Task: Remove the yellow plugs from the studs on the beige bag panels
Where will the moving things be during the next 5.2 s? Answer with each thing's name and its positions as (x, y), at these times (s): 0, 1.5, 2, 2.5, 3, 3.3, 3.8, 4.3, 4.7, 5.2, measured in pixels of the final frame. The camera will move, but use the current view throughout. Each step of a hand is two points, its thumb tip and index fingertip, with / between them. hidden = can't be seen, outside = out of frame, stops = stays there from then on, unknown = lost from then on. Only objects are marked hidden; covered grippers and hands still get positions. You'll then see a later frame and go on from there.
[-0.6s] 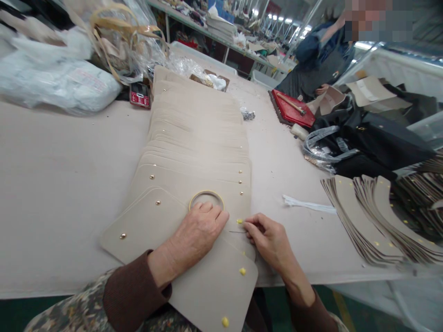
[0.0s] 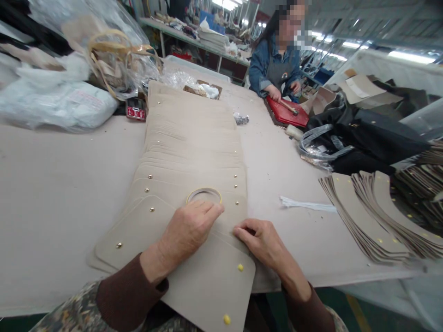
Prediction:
roll of yellow tape: (204, 200) (209, 200) (209, 201) (208, 201) (205, 200) (201, 193) (212, 203) (210, 206) (214, 203) (203, 198)
small yellow tape piece: hidden (244, 201) (233, 199) (236, 200) (232, 208) (232, 232) stops
left hand: (215, 215)/(220, 216) (220, 215)/(220, 219) (221, 218)/(221, 221) (218, 218)/(220, 222) (216, 214)/(219, 217) (213, 206)/(216, 207) (222, 216)/(234, 196) (223, 216)/(227, 212) (226, 214)/(227, 222) (216, 214)/(216, 218)
right hand: (238, 227)/(235, 235) (243, 202)/(243, 207) (238, 202)/(235, 206) (241, 206)/(238, 208) (235, 208)/(233, 213) (243, 201)/(235, 198) (237, 215)/(229, 209) (233, 216)/(227, 220) (235, 206)/(235, 212) (235, 210)/(232, 213)

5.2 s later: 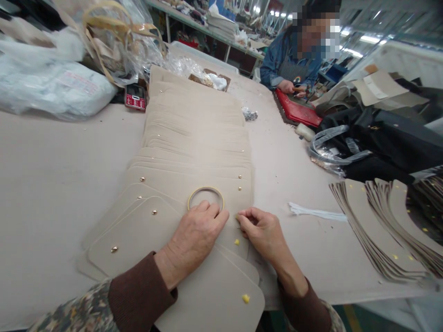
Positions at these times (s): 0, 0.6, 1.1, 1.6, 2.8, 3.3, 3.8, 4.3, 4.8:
roll of yellow tape: (206, 202) (204, 204) (203, 204) (211, 199) (214, 197) (208, 196) (207, 202) (213, 193) (219, 201)
small yellow tape piece: (237, 217) (240, 218) (237, 215) hidden (237, 230) (237, 230) (237, 230) hidden hidden
small yellow tape piece: hidden hidden hidden hidden (245, 199) (238, 197) (237, 199) (238, 204) (238, 211)
left hand: (219, 220)/(219, 225) (216, 218)/(218, 225) (217, 219)/(220, 224) (223, 213)/(228, 216) (227, 209)/(228, 216) (219, 212)/(221, 216) (216, 217)/(222, 222) (226, 206)/(235, 199) (233, 217)/(239, 206)
right hand: (240, 216)/(236, 220) (245, 214)/(247, 214) (241, 216)/(238, 219) (241, 228)/(237, 235) (244, 198)/(240, 203) (239, 198)/(235, 200) (241, 200)/(237, 203) (239, 215)/(236, 218) (245, 215)/(235, 218)

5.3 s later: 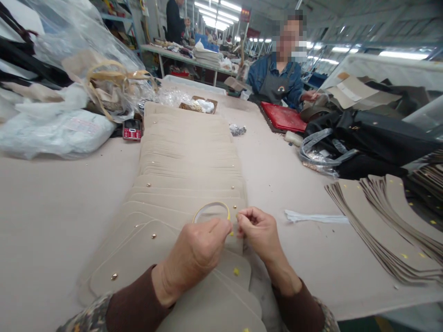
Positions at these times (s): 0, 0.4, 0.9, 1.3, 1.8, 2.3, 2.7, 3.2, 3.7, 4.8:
roll of yellow tape: (212, 218) (204, 208) (204, 215) (204, 216) (209, 214) (213, 220) (210, 221) (212, 225) (204, 216) (202, 217)
small yellow tape piece: (238, 215) (234, 207) stops
small yellow tape piece: hidden hidden hidden hidden hidden hidden hidden (242, 227) (233, 236) (232, 233)
left hand: (223, 228)/(224, 238) (218, 223)/(218, 226) (216, 229)/(220, 235) (215, 230)/(219, 235) (223, 229)/(235, 220) (225, 235)/(233, 223) (224, 231)/(225, 239) (226, 236)/(226, 243) (217, 231)/(219, 237) (216, 231)/(218, 236)
right hand: (237, 215)/(236, 221) (236, 207)/(234, 211) (236, 206)/(238, 207) (236, 207)/(234, 211) (241, 210)/(236, 204) (236, 233)/(229, 237) (238, 232)/(230, 234) (240, 225)/(241, 230) (235, 238)/(234, 242) (236, 232)/(234, 238)

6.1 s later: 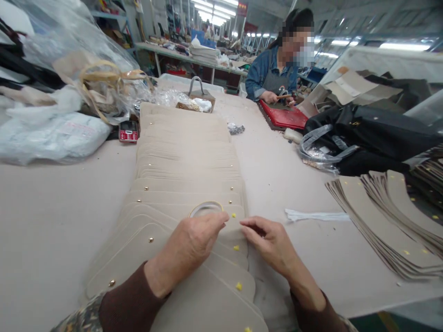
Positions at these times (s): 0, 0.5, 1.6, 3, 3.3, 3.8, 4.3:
roll of yellow tape: (206, 213) (215, 207) (205, 200) (207, 209) (207, 209) (209, 208) (211, 209)
small yellow tape piece: hidden hidden (237, 196) (233, 233) (231, 233) (233, 240) (233, 240)
left hand: (220, 226)/(226, 224) (232, 223)/(238, 206) (218, 212)/(220, 216) (216, 226)/(218, 231) (219, 226)/(219, 229) (223, 222)/(232, 202) (224, 220)/(226, 220)
right hand: (244, 230)/(238, 230) (239, 221)/(232, 224) (238, 196)/(238, 199) (240, 237)/(238, 239) (234, 233)/(231, 238) (238, 224)/(232, 221) (236, 220)/(229, 223)

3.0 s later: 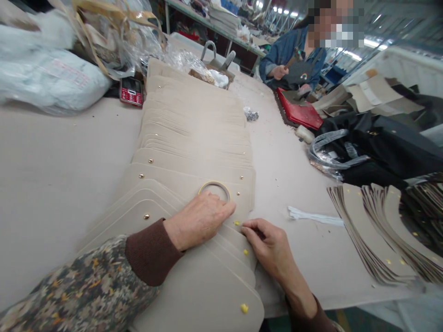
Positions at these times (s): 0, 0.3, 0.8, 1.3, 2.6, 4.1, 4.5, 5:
roll of yellow tape: (214, 195) (214, 195) (220, 195) (221, 196) (210, 192) (216, 185) (221, 189) (219, 189)
left hand: (221, 214)/(223, 218) (225, 214)/(224, 217) (232, 212)/(245, 193) (234, 209)/(235, 210) (220, 207)/(224, 212) (231, 202)/(238, 191) (236, 208)/(243, 196) (233, 202)/(230, 210)
right hand: (245, 228)/(241, 229) (238, 223)/(234, 227) (247, 215)/(240, 212) (246, 211)/(238, 213) (246, 203)/(243, 205) (247, 207)/(241, 213) (243, 207)/(236, 209) (243, 204)/(238, 206)

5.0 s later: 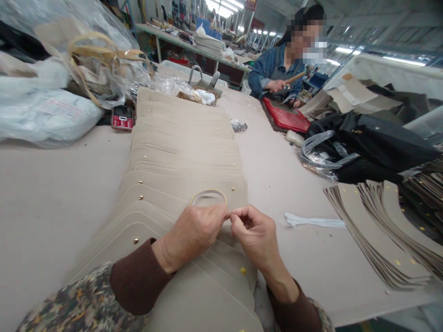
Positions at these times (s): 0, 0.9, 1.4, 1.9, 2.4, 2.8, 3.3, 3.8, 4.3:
small yellow tape piece: hidden (241, 214) (232, 218) (233, 218) (231, 225) (229, 232) stops
right hand: (234, 217)/(229, 220) (243, 211)/(242, 213) (234, 218)/(232, 222) (239, 219)/(240, 221) (231, 216)/(229, 217) (238, 219)/(231, 214) (234, 221)/(226, 223) (232, 209)/(231, 212) (231, 202)/(230, 207)

